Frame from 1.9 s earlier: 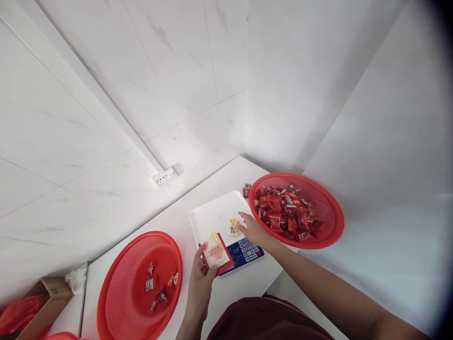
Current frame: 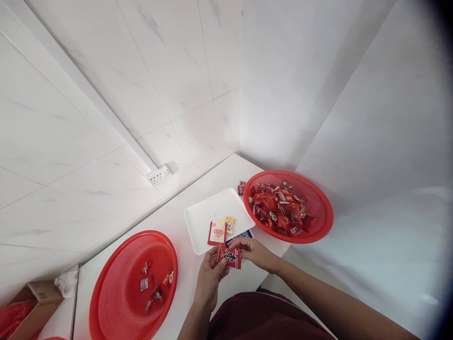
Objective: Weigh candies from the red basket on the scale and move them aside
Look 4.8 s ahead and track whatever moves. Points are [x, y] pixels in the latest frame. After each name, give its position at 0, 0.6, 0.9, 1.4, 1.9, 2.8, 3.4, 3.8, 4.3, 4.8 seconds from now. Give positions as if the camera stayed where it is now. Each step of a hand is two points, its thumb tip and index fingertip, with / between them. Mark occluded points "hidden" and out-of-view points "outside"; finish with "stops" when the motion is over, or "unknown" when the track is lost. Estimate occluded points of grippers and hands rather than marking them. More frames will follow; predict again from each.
red candy packet with dark lettering: [229, 256] [230, 257] [232, 258] [227, 254] [225, 241] [223, 217] stops
left hand: [227, 257]/[221, 246] [225, 250]/[226, 253] [223, 248]/[225, 254] [218, 243]/[221, 250] [214, 238]/[219, 241] [211, 248]/[206, 244] [212, 251]/[209, 249] [210, 257]/[208, 255] [212, 257]/[210, 257] [213, 259]/[210, 258]
right hand: [233, 254]/[230, 251] [228, 257]/[227, 257] [227, 255]/[230, 261] [229, 243]/[228, 256] [229, 242]/[235, 250] [225, 230]/[228, 236] [223, 241]/[217, 235] [271, 211]/[268, 205] [287, 215]/[291, 205] [283, 219]/[282, 211]

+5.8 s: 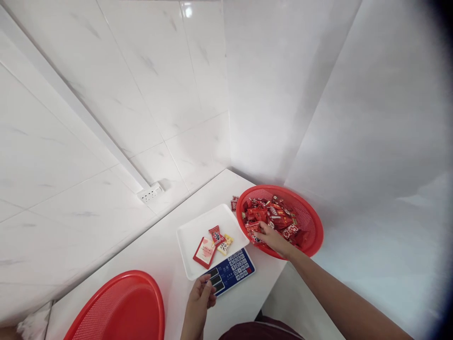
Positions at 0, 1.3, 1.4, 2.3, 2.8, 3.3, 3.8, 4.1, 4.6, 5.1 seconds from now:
red candy packet with dark lettering: [253, 228] [225, 271] [226, 270] [219, 261] [221, 272] [220, 269] [220, 267] [221, 268] [223, 273] [214, 274]
left hand: [211, 278]/[211, 277] [213, 257]/[218, 271] [212, 255]/[219, 267] [212, 254]/[217, 273] [217, 267]/[221, 269] [213, 265]/[219, 264] [214, 265]/[218, 262] [215, 268]/[219, 267] [216, 272]/[221, 273] [210, 275]/[212, 274]
right hand: [252, 231]/[251, 228] [226, 265]/[238, 278] [225, 262]/[237, 277] [224, 266]/[230, 275] [224, 274]/[229, 286] [225, 269]/[232, 277] [226, 264]/[233, 270] [227, 263]/[234, 269] [227, 269]/[235, 273] [225, 244]/[220, 243]

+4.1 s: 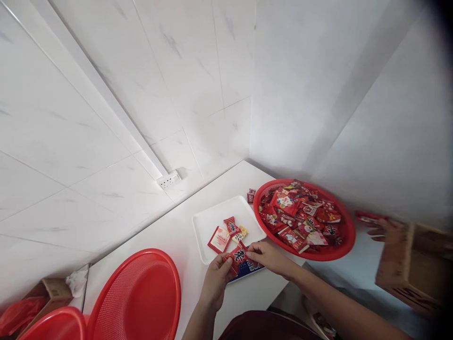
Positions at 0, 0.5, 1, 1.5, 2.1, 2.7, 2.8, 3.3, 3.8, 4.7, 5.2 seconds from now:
red candy packet with dark lettering: [231, 226] [231, 226] [231, 226] [237, 222] [267, 226] hidden hidden hidden hidden hidden hidden
red candy packet with dark lettering: [237, 257] [239, 261] [230, 261] [225, 259] [234, 225] stops
red and gold snack packet: [330, 215] [330, 215] [330, 215] [330, 215] [330, 215] [325, 210] [326, 210] [291, 218] [237, 249] [239, 269] [245, 269]
left hand: [232, 256]/[235, 256] [233, 260]/[236, 262] [226, 262]/[228, 261] [222, 260]/[223, 261] [230, 250]/[226, 247] [219, 271]/[217, 268] [221, 272]/[219, 269] [231, 266]/[231, 264] [236, 257]/[236, 248] [229, 254]/[227, 249] [233, 257]/[235, 252]
right hand: [243, 253]/[250, 259] [244, 258]/[251, 263] [241, 235]/[235, 233] [243, 226]/[240, 226] [275, 232]/[270, 234] [318, 215]/[324, 202] [321, 215]/[330, 201] [300, 223]/[301, 213] [244, 250]/[243, 241] [244, 267]/[235, 260] [243, 253]/[241, 261]

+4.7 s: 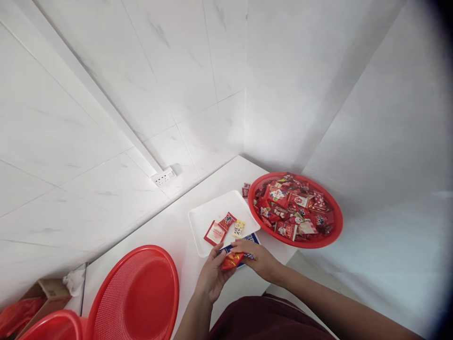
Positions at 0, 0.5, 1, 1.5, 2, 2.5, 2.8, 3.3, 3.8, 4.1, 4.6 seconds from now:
red and gold snack packet: [233, 260] [239, 260] [239, 244] [239, 260] [235, 241] [230, 232] [230, 237] [229, 229] stops
left hand: [224, 247]/[222, 242] [228, 248]/[230, 244] [220, 246]/[224, 245] [220, 248]/[227, 248] [215, 250]/[217, 250] [214, 252]/[216, 252] [214, 253]/[217, 253] [215, 254]/[217, 254] stops
right hand: [238, 258]/[230, 252] [237, 245]/[236, 252] [242, 240]/[247, 245] [240, 242]/[244, 246] [239, 233]/[238, 228] [237, 233]/[231, 222] [239, 241]/[230, 229] [236, 235]/[229, 222] [237, 239]/[228, 225] [242, 244]/[234, 229] [238, 239]/[234, 224]

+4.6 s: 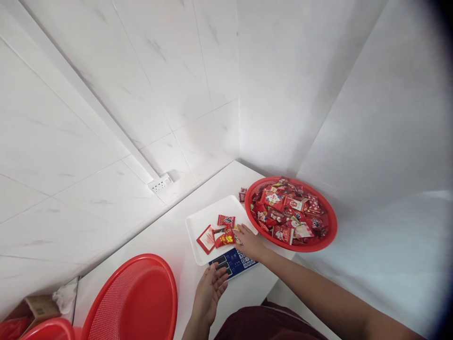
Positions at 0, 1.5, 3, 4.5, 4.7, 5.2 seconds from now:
long pink candy packet: hidden hidden [245, 253] [218, 229] stops
left hand: [213, 265]/[216, 264] [217, 269]/[218, 268] [228, 266]/[228, 264] [212, 278]/[213, 288] [212, 280]/[214, 289] [215, 268]/[216, 274]
right hand: [236, 245]/[231, 230] [296, 214]/[294, 207] [252, 247]/[251, 239] [252, 285]/[256, 288] [251, 285]/[256, 289] [239, 236]/[239, 227]

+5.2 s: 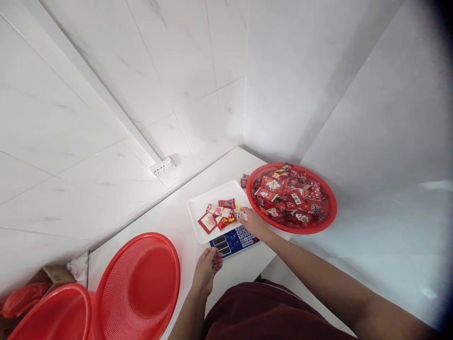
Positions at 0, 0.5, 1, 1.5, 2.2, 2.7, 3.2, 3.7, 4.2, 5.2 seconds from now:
red and gold snack packet: [226, 221] [226, 221] [226, 221] [226, 221] [228, 242] [232, 266] [220, 268] [208, 269] [210, 271] [228, 266]
small red candy: hidden hidden hidden hidden hidden hidden hidden hidden [284, 209] [237, 253]
left hand: [216, 246]/[216, 250] [214, 252]/[213, 256] [216, 250]/[215, 254] [218, 250]/[217, 253] [215, 246]/[220, 247] [228, 257]/[228, 256] unknown
right hand: [240, 218]/[240, 210] [233, 221]/[232, 214] [237, 220]/[236, 222] [233, 220]/[233, 223] [233, 239]/[239, 239] [248, 271]/[251, 273] [293, 216]/[289, 216] [292, 217]/[290, 218] [286, 206]/[282, 209] [232, 261]/[227, 258]

